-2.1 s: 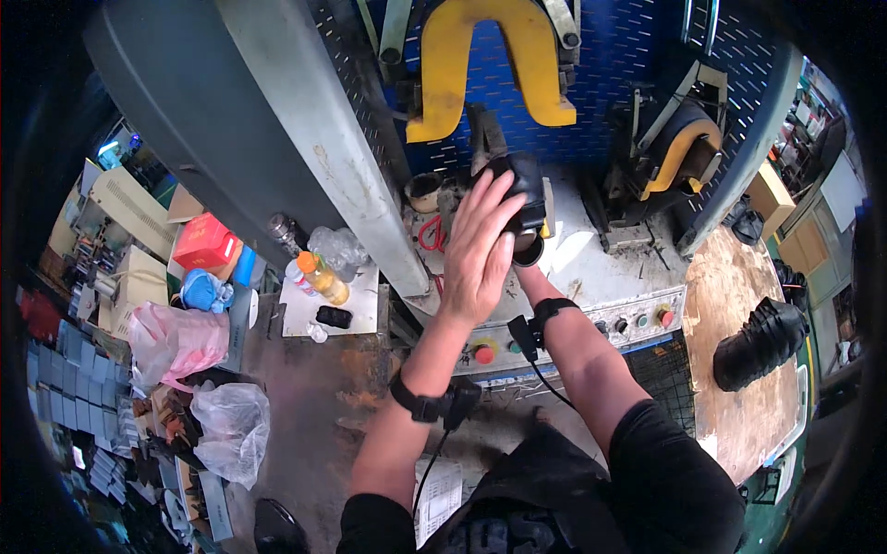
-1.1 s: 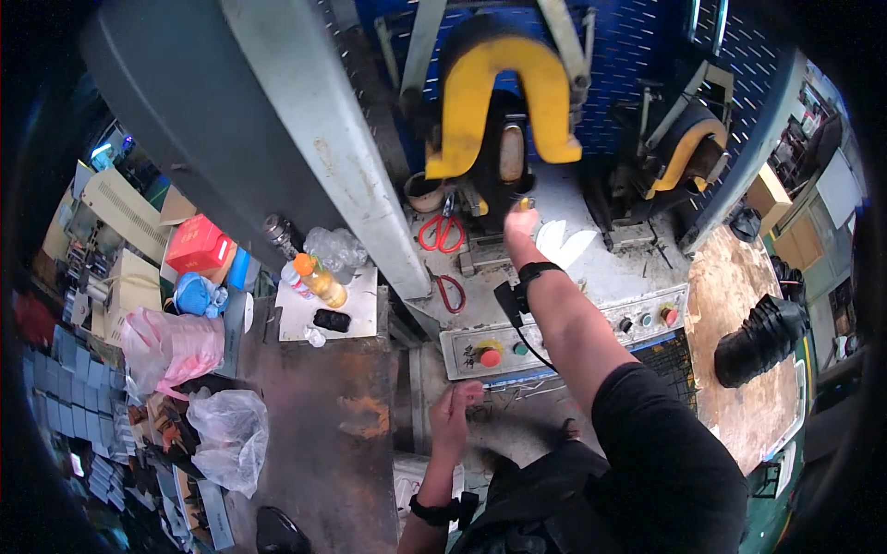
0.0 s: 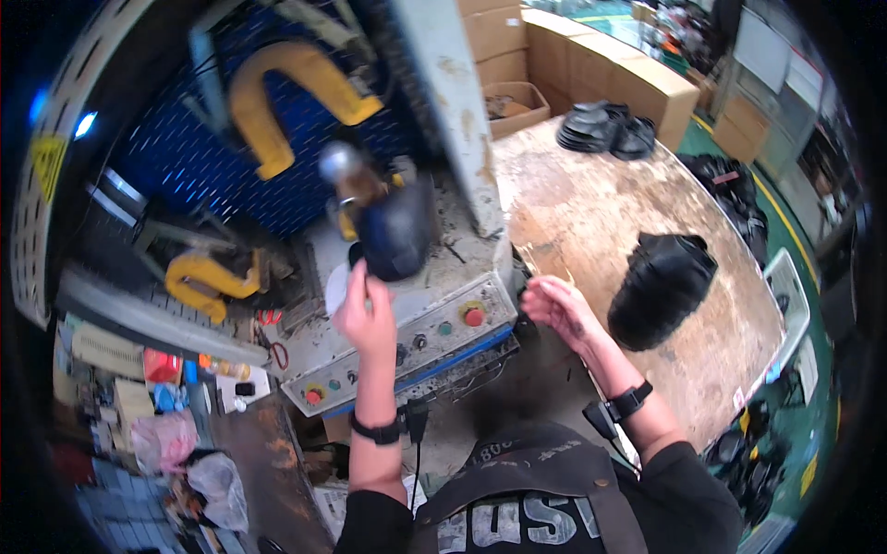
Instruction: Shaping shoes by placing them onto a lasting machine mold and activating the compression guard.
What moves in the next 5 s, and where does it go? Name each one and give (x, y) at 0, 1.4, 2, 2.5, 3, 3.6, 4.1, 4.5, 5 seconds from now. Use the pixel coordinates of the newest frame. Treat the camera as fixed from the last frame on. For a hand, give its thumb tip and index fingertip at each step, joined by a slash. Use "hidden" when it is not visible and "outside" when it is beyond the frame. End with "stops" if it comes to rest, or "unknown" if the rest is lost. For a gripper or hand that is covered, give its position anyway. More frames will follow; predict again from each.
black leather shoe upper: (395, 233) (652, 276) hidden hidden (666, 258) stops
black leather shoe upper: hidden hidden outside outside (301, 547) (306, 523) (325, 439) (357, 235) (350, 256)
left hand: (373, 278)/(368, 259) (609, 327)/(623, 303) outside outside (298, 531)/(301, 532) (253, 496)/(250, 491) (339, 393)/(343, 370) (277, 150)/(318, 145) (317, 140)/(354, 149)
right hand: (543, 285)/(526, 285) (674, 263)/(683, 238) (411, 391)/(403, 386) (366, 448)/(357, 443) (368, 468)/(366, 460) (382, 464)/(377, 456) (397, 403)/(393, 391) (377, 136)/(369, 151) (440, 237)/(415, 247)

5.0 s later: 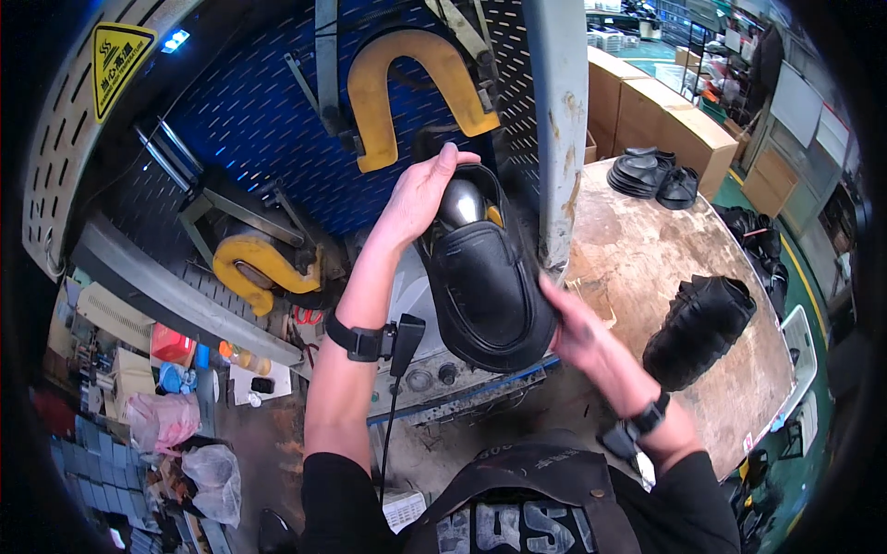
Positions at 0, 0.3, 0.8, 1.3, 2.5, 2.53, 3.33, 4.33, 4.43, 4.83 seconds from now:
black leather shoe upper: (296, 288) (296, 288) (296, 288) (296, 288) (653, 332) (679, 327) (710, 321) (700, 320) stops
black leather shoe upper: (485, 274) (486, 281) (493, 219) (520, 180) (467, 227) stops
black leather shoe upper: (277, 532) (277, 532) (277, 532) (277, 532) hidden hidden hidden (279, 543) (272, 532) (330, 485)
left hand: (455, 145)/(477, 164) (476, 196)/(488, 182) (475, 333)/(472, 304) (334, 372)/(343, 365) (581, 428)/(609, 411) (600, 410)/(630, 396) (689, 310)/(699, 284) outside (273, 546)/(270, 542) (339, 486)/(340, 471)
right hand: (547, 268)/(516, 273) (539, 296)/(519, 293) (494, 236)/(499, 232) (520, 206)/(529, 199) (669, 344)/(658, 327) (698, 334)/(687, 316) (720, 299)/(734, 281) (641, 311)/(644, 294) (601, 334)/(604, 318) (381, 477)/(375, 445)

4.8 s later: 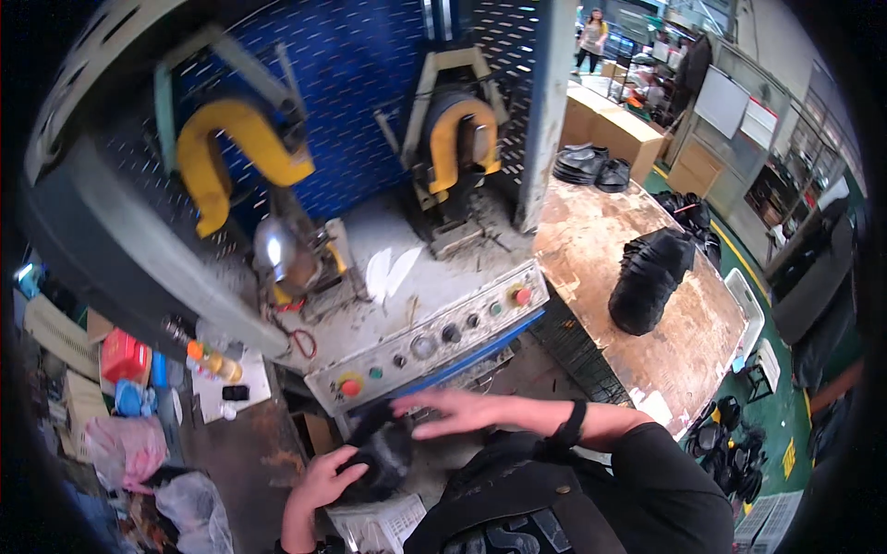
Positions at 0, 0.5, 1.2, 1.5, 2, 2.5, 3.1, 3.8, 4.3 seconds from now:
black leather shoe upper: (463, 183) (463, 183) (463, 183) (463, 183) (463, 183) (463, 183) (463, 183) (463, 183) (549, 306)
black leather shoe upper: (377, 452) (336, 282) (294, 284) (281, 293) (270, 265) (304, 226) (288, 263) (328, 241) hidden
left hand: (364, 470)/(358, 455) (279, 316)/(282, 259) (256, 208)/(282, 212) (260, 241)/(282, 229) (273, 304)/(281, 268) (321, 385)/(346, 382) (319, 400)/(344, 398) (436, 166)/(419, 152) (536, 298)/(554, 282)
right hand: (420, 436)/(398, 408) (334, 247)/(324, 250) (369, 287)/(352, 296) (369, 296)/(354, 304) (349, 268)/(355, 269) (356, 265)/(364, 260) (331, 271)/(334, 273) (545, 303)/(536, 308) (600, 278)/(578, 288)

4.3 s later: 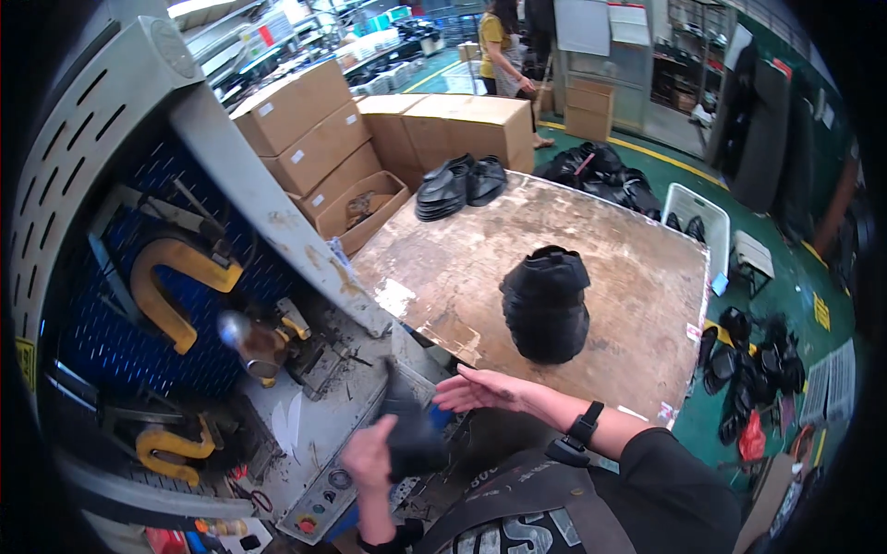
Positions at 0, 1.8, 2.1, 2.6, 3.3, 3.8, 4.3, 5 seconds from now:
black leather shoe upper: (409, 429) (555, 281) stops
black leather shoe upper: outside outside outside outside (415, 480) (377, 425) (295, 378) (301, 382)
left hand: (381, 438)/(388, 420) (431, 522)/(429, 514) outside outside (409, 511)/(412, 485) (372, 450)/(369, 435) (228, 337)/(231, 330) (221, 327)/(249, 314)
right hand: (461, 369)/(446, 385) (582, 229)/(576, 214) (493, 247)/(501, 223) (372, 494)/(361, 488) (431, 515)/(430, 498) (400, 420)/(399, 404) (261, 301)/(265, 309) (378, 374)/(363, 382)

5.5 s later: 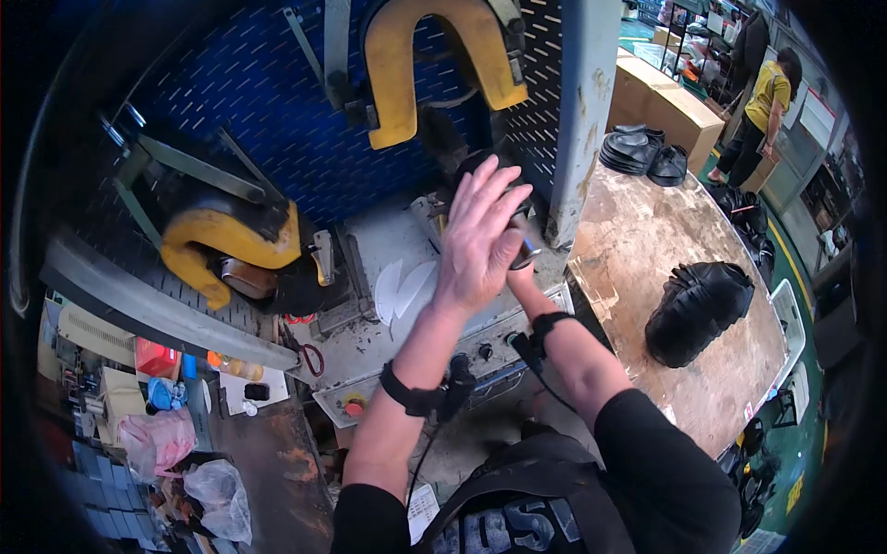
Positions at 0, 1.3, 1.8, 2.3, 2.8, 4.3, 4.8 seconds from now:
black leather shoe upper: (288, 284) (319, 384) (593, 384) (735, 277) (708, 297) stops
black leather shoe upper: (499, 211) (517, 202) (470, 204) stops
left hand: (528, 235)/(524, 190) (318, 425)/(306, 404) (566, 450)/(591, 428) (735, 304)/(747, 281) (724, 287)/(727, 257) (484, 211)/(477, 211) (485, 216)/(476, 216)
right hand: (510, 232)/(503, 226) (506, 213)/(509, 216) (600, 390)/(581, 382) (761, 309)/(751, 300) (749, 318)/(751, 308) (671, 395)/(674, 384) (631, 420)/(631, 414)

